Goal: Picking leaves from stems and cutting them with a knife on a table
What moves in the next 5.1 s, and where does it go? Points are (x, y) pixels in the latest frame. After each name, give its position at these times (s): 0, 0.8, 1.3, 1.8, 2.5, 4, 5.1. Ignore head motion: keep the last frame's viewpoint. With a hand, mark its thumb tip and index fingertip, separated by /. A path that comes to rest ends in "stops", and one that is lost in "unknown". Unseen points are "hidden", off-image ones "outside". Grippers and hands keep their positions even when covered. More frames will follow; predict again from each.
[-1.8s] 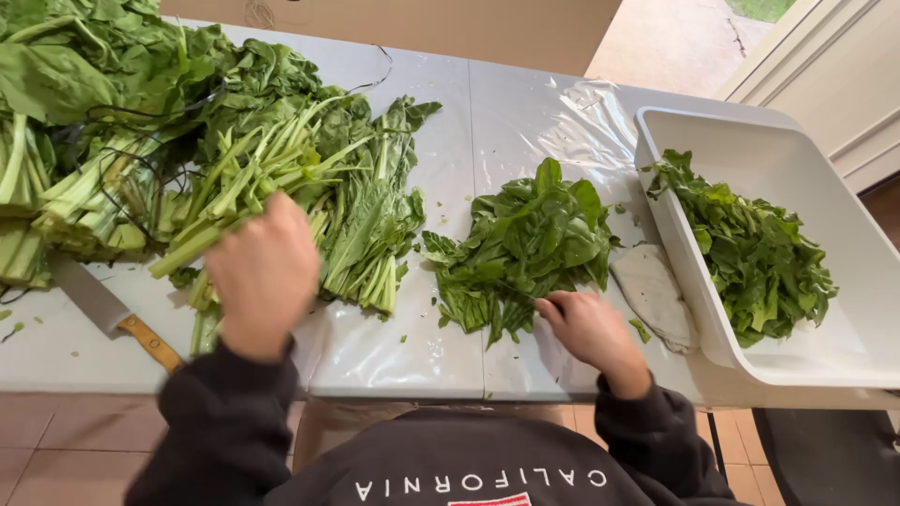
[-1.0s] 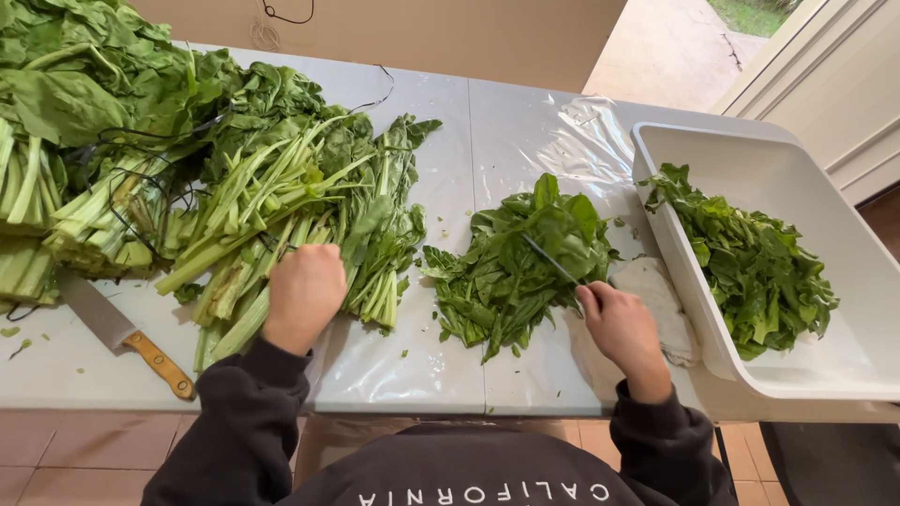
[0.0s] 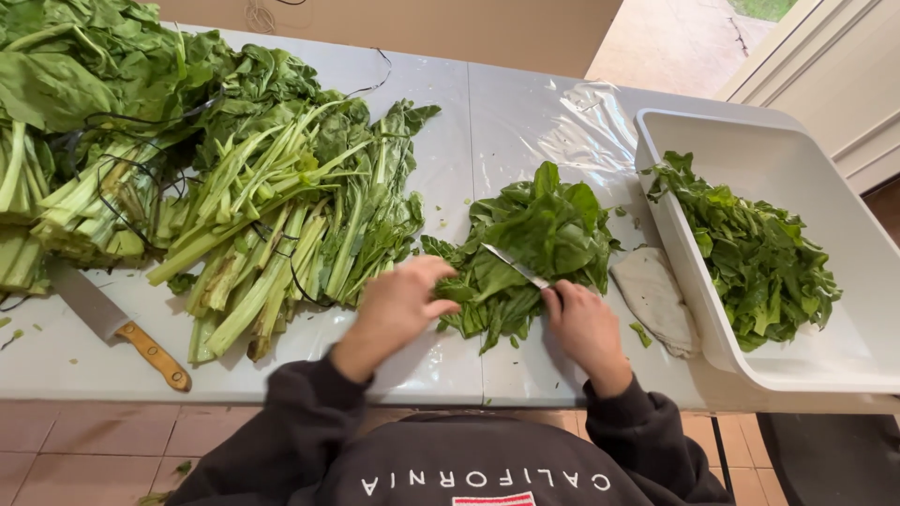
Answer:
small knife with dark handle: (527, 273) (543, 258) (543, 257) (601, 267) (540, 232) hidden hidden
small heap of cut green leaves: (534, 250) (534, 250) (534, 250) (534, 250) (534, 250) (534, 250) (538, 230)
long green leaf with stalk: hidden (356, 211) (381, 152) (588, 91) (511, 259) (500, 267) hidden
left hand: (458, 314)/(457, 280) (356, 270)/(342, 260) (388, 191)/(391, 183) (458, 153)/(478, 162) (453, 314)/(460, 321) (420, 336)/(422, 335) (377, 279)/(358, 277)
right hand: (543, 291)/(553, 303) (565, 281)/(563, 294) (565, 279)/(553, 290) (627, 271)/(604, 280) (555, 259)/(561, 274) (518, 289)/(536, 304) (524, 288)/(570, 214)

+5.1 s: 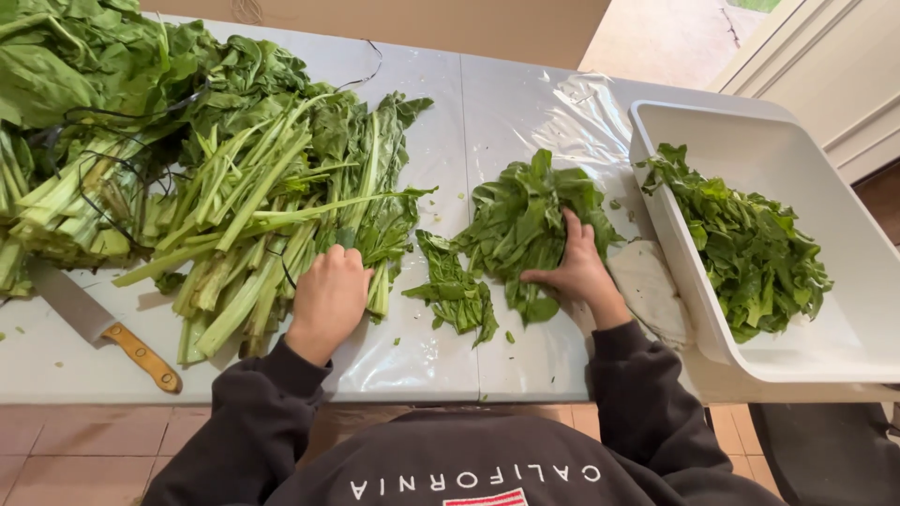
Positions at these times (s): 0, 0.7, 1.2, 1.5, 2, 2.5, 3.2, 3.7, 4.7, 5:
small knife with dark handle: hidden hidden hidden hidden hidden hidden hidden (629, 270) (532, 274) (493, 276)
off-white cloth: (650, 291) (650, 291) (650, 291) (650, 291) (650, 291) (650, 291) (650, 291) (642, 268) (668, 313) (668, 313)
narrow green leaf with stalk: hidden hidden hidden hidden (390, 220) (488, 214) (492, 261) (504, 272) (504, 272) hidden
narrow green leaf with stalk: hidden hidden hidden hidden hidden hidden hidden hidden (373, 204) (498, 181)
left hand: (371, 278)/(352, 277) (360, 257)/(357, 260) (485, 298)/(493, 275) (455, 276)/(437, 238) (362, 252)/(357, 257) (427, 251)/(435, 266) (456, 286)/(444, 297) (270, 175)/(223, 146) (349, 251)/(349, 248) (441, 285)/(451, 298)
right hand: (520, 285)/(566, 210) (456, 335)/(482, 285) (522, 307)/(527, 286) (551, 293)/(554, 269) (421, 321)/(433, 269) (546, 264)/(531, 275) (513, 288)/(528, 308) (638, 295)/(651, 275) (573, 308)/(565, 300) (521, 303)/(506, 301)

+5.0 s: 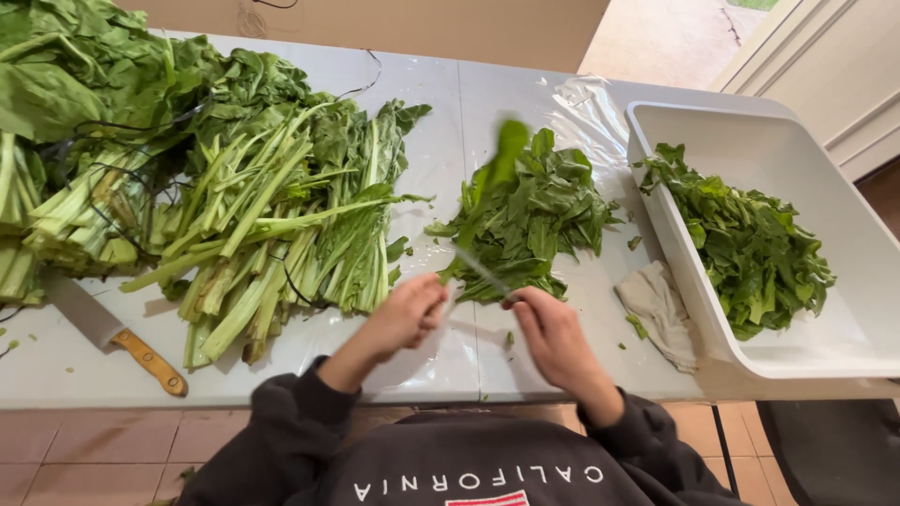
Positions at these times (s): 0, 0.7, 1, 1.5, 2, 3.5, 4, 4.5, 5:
small knife with dark handle: (491, 277) (532, 283) (548, 285) (536, 273) (561, 273) (463, 261) (500, 258) (538, 254) (474, 275)
narrow green leaf with stalk: (492, 183) (479, 271) (475, 287) (491, 276) (483, 272) hidden hidden hidden hidden
small green leaf with stalk: hidden hidden hidden hidden (399, 226) (494, 261) (484, 289) hidden hidden
left hand: (439, 287)/(449, 299) (446, 323)/(452, 332) (329, 274)/(340, 278) (350, 272)/(328, 269) (386, 276)/(378, 281) (445, 294)/(437, 310) (431, 323)/(429, 330) (226, 182)/(211, 194) (326, 215)/(331, 219)
right hand: (518, 303)/(504, 301) (516, 306)/(528, 324) (573, 303)/(577, 305) (547, 286)/(553, 287) (586, 299)/(589, 296) (490, 298)/(489, 301) (512, 306)/(528, 321) (558, 264)/(560, 296) (492, 307)/(499, 295)

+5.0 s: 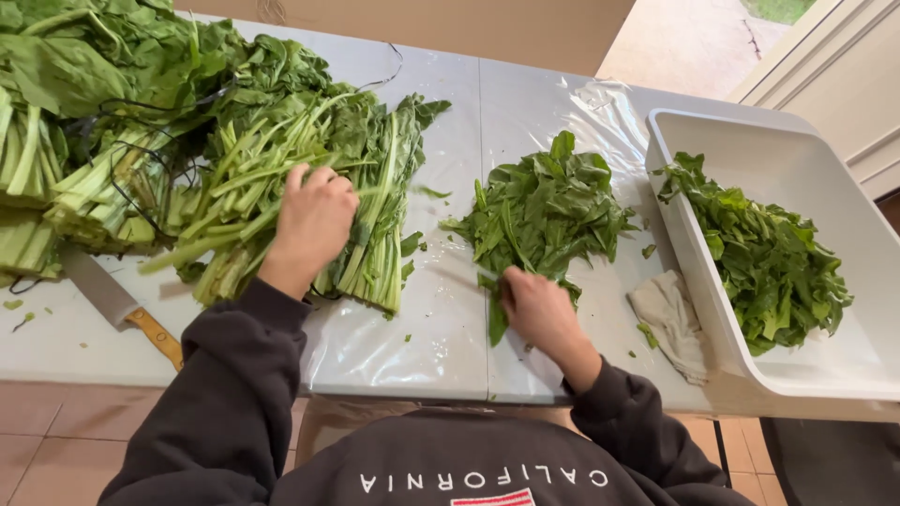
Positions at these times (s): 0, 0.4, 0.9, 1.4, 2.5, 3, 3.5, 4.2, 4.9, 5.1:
small knife with dark handle: (487, 274) (493, 246) hidden hidden hidden (538, 227) (455, 292) (535, 258) (468, 316) (480, 308)
long thin bare stalk: (278, 215) (255, 204) hidden hidden hidden hidden hidden hidden hidden hidden
large green leaf with long stalk: hidden hidden hidden (374, 155) (539, 247) (517, 250) (511, 263) (500, 264) (514, 266) (514, 262)
left hand: (343, 205)/(347, 210) (314, 168)/(315, 155) (365, 223)/(368, 228) (364, 204)/(361, 205) (471, 312)/(475, 289) (445, 315)/(453, 320) (449, 312)/(460, 320) (406, 320)/(419, 325) (411, 331)/(410, 342) (401, 342)/(393, 357)
right hand: (502, 308)/(510, 295) (519, 272)/(520, 266) (506, 315)/(512, 315) (515, 326)/(520, 322) (550, 302)/(538, 309) (553, 251)/(561, 267) (482, 313)/(492, 321) (545, 273)/(554, 293) (485, 326)/(499, 340) (525, 291)/(540, 311)

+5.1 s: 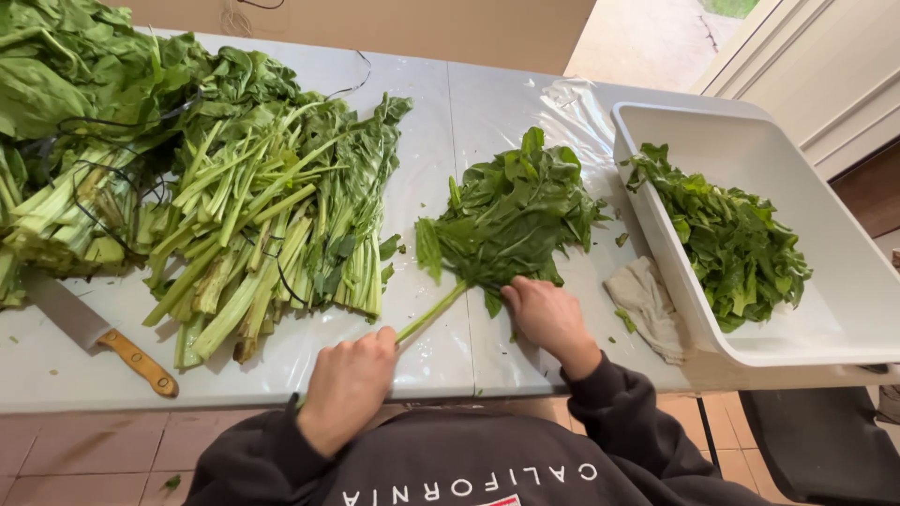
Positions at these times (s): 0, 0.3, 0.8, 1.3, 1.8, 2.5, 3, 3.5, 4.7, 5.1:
small knife with dark handle: (463, 307) (480, 293) (510, 269) (397, 261) (475, 262) (497, 275) (504, 273) (502, 278) (463, 248) (466, 287)
large green leaf with long stalk: (492, 259) (517, 247) (517, 247) (517, 247) hidden hidden hidden hidden hidden hidden
broad green leaf with stalk: hidden hidden hidden hidden hidden hidden hidden (352, 193) (500, 244) (508, 255)
left hand: (386, 346)/(379, 361) (274, 294)/(278, 323) (301, 202)/(285, 187) (323, 284)/(334, 270) (390, 291)/(405, 290) (365, 259)/(350, 261) (352, 238)/(351, 234) (355, 245)/(349, 236) (462, 271)/(451, 287) (459, 296)/(453, 310)
right hand: (506, 287)/(521, 306) (514, 281)/(526, 303) (532, 281)/(533, 302) (428, 285)/(415, 250) (462, 281)/(460, 272) (481, 305)/(479, 287) (485, 304)/(484, 290) (485, 307)/(482, 298) (502, 281)/(497, 294) (489, 302)/(496, 319)

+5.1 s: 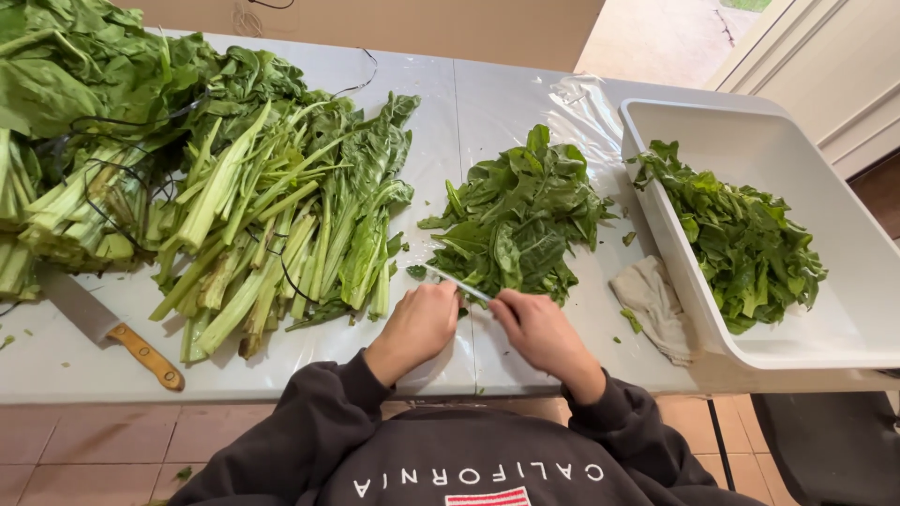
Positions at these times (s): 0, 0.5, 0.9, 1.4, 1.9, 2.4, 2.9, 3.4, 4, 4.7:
small knife with dark handle: (467, 288) (502, 270) (523, 275) (513, 279) (503, 284) (441, 268) (511, 266) (518, 256) hidden hidden
small light green leaf: hidden hidden (354, 228) (487, 241) (466, 245) (466, 245) hidden hidden hidden hidden
crinkled green leaf with stalk: hidden hidden hidden hidden (359, 231) (446, 230) (474, 254) stops
dark green leaf with pale stalk: hidden hidden hidden hidden hidden hidden hidden hidden (366, 189) (375, 128)
left hand: (460, 297)/(454, 311) (263, 173)/(245, 153) (381, 297)/(361, 272) (469, 248)/(474, 231) (369, 283)/(347, 279) (425, 277)/(428, 280) (429, 287)/(437, 273) (386, 266)/(391, 261) (369, 259)/(345, 247) (363, 167)/(368, 146)
right hand: (490, 303)/(497, 320) (535, 292)/(529, 318) (536, 290)/(530, 312) (539, 276)/(519, 290) (494, 296)/(496, 275) (470, 296)/(468, 300) (523, 274)/(520, 293) (541, 284)/(547, 305) (530, 289)/(529, 303) (530, 292)/(528, 307)

